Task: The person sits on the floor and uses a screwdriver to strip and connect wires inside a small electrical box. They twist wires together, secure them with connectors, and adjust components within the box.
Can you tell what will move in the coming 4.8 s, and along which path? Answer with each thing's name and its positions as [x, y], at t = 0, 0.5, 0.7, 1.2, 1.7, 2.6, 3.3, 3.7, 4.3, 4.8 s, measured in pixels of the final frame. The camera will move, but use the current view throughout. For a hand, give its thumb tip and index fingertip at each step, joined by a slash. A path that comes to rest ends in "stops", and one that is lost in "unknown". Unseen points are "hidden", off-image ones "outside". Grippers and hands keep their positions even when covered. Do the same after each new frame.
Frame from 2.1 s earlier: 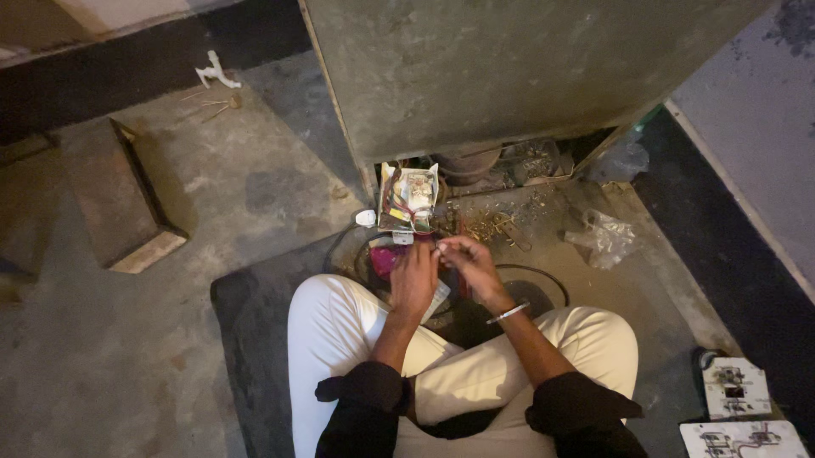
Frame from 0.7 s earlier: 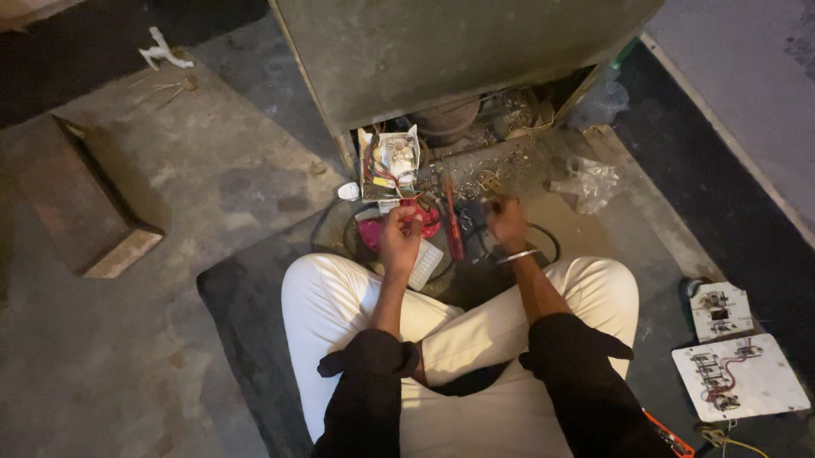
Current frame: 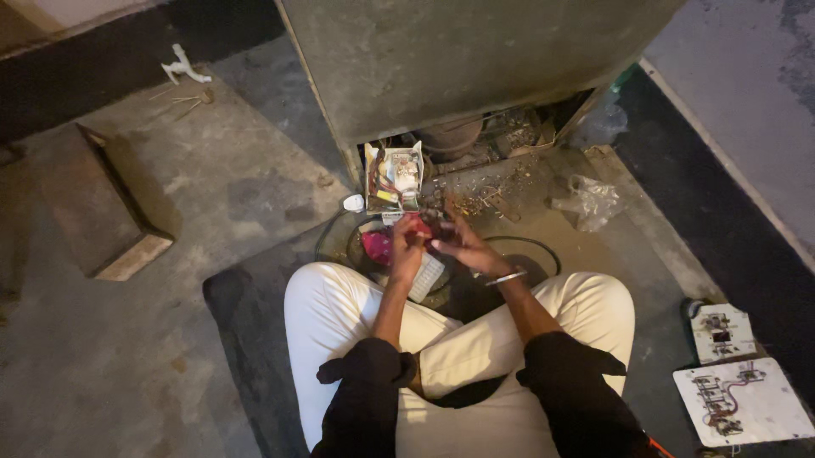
yellow connector with wire bundle: [387, 196] [380, 197] [380, 196] [386, 200] [401, 204] [410, 206] [408, 196] stops
left hand: [420, 232]/[414, 218] [401, 217]/[385, 204] [391, 217]/[377, 202] [392, 209]/[395, 205] [406, 208]/[408, 195] [402, 205]/[400, 197] [402, 200]/[404, 192] stops
right hand: [434, 243]/[441, 205] [428, 255]/[418, 237] [431, 260]/[421, 239] [434, 244]/[433, 234] [454, 217]/[452, 201] [417, 229]/[419, 200] [416, 209]/[417, 185] [419, 206]/[421, 190] [424, 208]/[419, 211] [422, 209]/[421, 196]

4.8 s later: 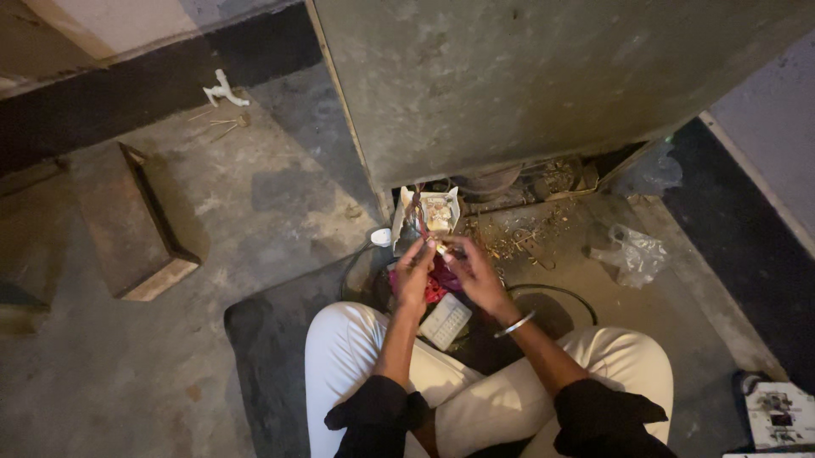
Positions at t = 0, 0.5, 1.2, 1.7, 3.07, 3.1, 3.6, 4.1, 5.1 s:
right hand: [448, 260]/[447, 245] [441, 266]/[441, 246] [441, 268]/[444, 249] [440, 270]/[446, 251] [444, 262]/[448, 246] [445, 262]/[448, 246] [446, 260]/[442, 255] [447, 261]/[438, 255] [454, 258]/[448, 267]

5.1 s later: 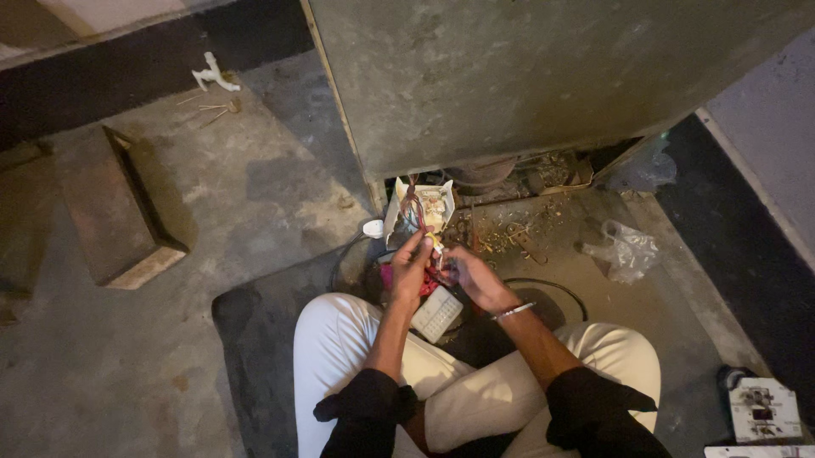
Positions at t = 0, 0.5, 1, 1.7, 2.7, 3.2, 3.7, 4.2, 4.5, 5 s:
white connector with thin wires: [438, 249] [440, 247] [441, 244] [441, 246] [441, 247] [439, 246] [436, 252] [447, 248] [441, 249] [454, 240]
left hand: [431, 243]/[432, 229] [431, 241]/[433, 230] [432, 248]/[430, 238] [435, 248]/[432, 243] [435, 249]/[433, 246] [433, 250]/[422, 238] [424, 240]/[432, 236] [414, 239]/[429, 233] [407, 239]/[423, 235] [408, 243]/[414, 237]
right hand: [448, 252]/[442, 261] [449, 252]/[443, 257] [446, 252]/[444, 245] [444, 257]/[444, 249] [445, 260]/[445, 248] [442, 259]/[442, 243] [441, 265]/[437, 247] [454, 259]/[451, 245] [452, 257]/[448, 245] [456, 249]/[450, 239]

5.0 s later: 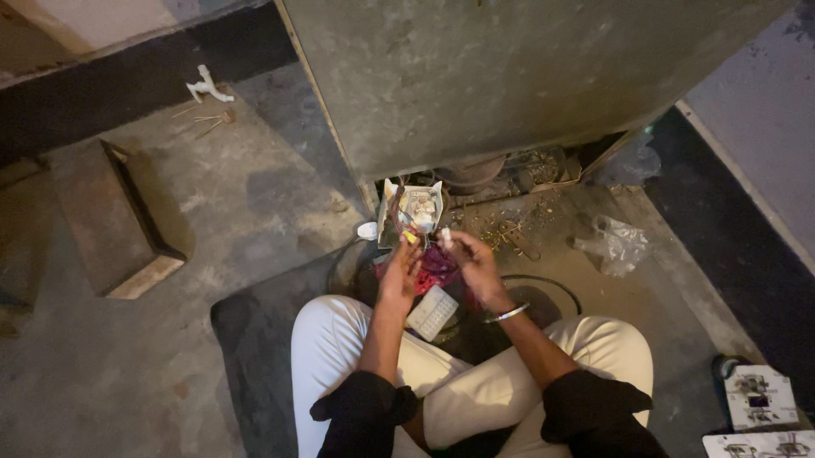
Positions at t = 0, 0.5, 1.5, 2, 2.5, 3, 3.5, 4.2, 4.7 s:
white connector with thin wires: [446, 237] [464, 226] [463, 226] [467, 223] [467, 223] [465, 225] [446, 239] [439, 237] [437, 240]
left hand: [401, 243]/[408, 237] [411, 249]/[407, 238] [421, 255]/[406, 240] [414, 252]/[407, 243] [412, 255]/[415, 249] [425, 257]/[422, 253] [428, 264]/[422, 260] [411, 251]/[388, 224] [408, 245]/[402, 242]
right hand: [448, 246]/[442, 236] [467, 239]/[460, 231] [464, 235]/[456, 228] [470, 235]/[460, 228] [469, 236]/[461, 228] [468, 238]/[460, 231] [448, 249]/[441, 245] [435, 259]/[437, 247] [443, 246]/[436, 245]

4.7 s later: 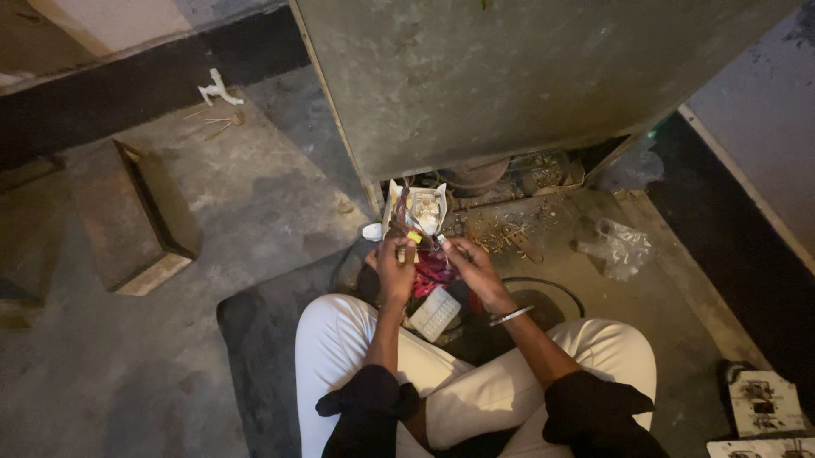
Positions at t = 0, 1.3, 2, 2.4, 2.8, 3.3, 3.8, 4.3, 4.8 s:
yellow connector with wire bundle: [414, 237] [396, 235] [404, 233] [402, 231] [400, 229] [397, 227] [400, 230] stops
white connector with thin wires: [442, 240] [438, 246] [457, 194] [457, 194] [457, 194] hidden hidden hidden hidden
left hand: [413, 245]/[407, 242] [394, 238]/[390, 239] [392, 232]/[394, 231] [407, 241]/[405, 234] [405, 245]/[406, 231] [416, 268]/[408, 239] [423, 262]/[409, 241] [416, 247]/[410, 244] [418, 249]/[414, 252]
right hand: [448, 247]/[441, 246] [435, 262]/[442, 238] [457, 249]/[473, 221] [422, 279]/[424, 236] [428, 269]/[425, 248] [442, 256]/[438, 238] [428, 276]/[420, 250] [443, 266]/[440, 249] [445, 259]/[443, 247]

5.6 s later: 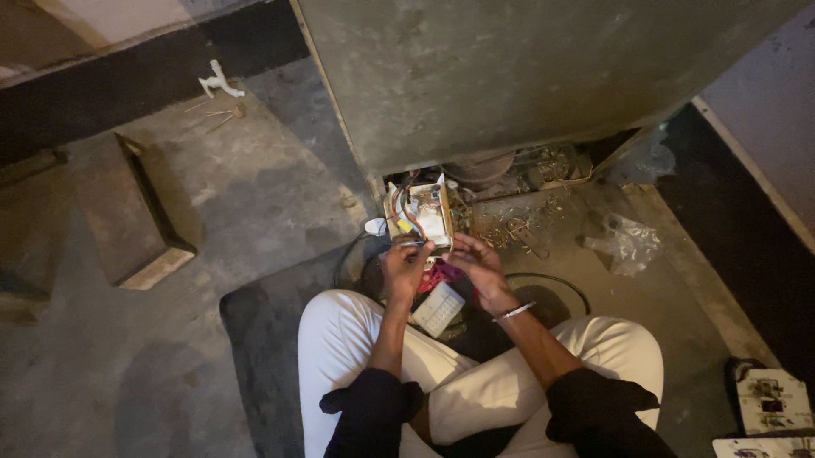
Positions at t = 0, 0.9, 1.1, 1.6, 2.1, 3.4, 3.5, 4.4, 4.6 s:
yellow connector with wire bundle: [404, 225] [396, 223] [399, 224] [403, 221] [401, 222] [407, 219] [407, 220] [420, 220] hidden
left hand: [430, 247]/[425, 250] [428, 244]/[421, 247] [431, 244]/[425, 246] [422, 237]/[418, 239] [420, 238]/[427, 239] [439, 248]/[436, 241] [436, 246]/[430, 240] [435, 253]/[437, 224] [432, 244]/[430, 230]
right hand: [446, 259]/[452, 236] [448, 258]/[460, 229] [449, 256]/[459, 231] [455, 250]/[459, 230] [454, 252]/[463, 221] [460, 248]/[467, 232] [461, 250]/[466, 233] [459, 262]/[462, 249] [463, 269]/[467, 262]

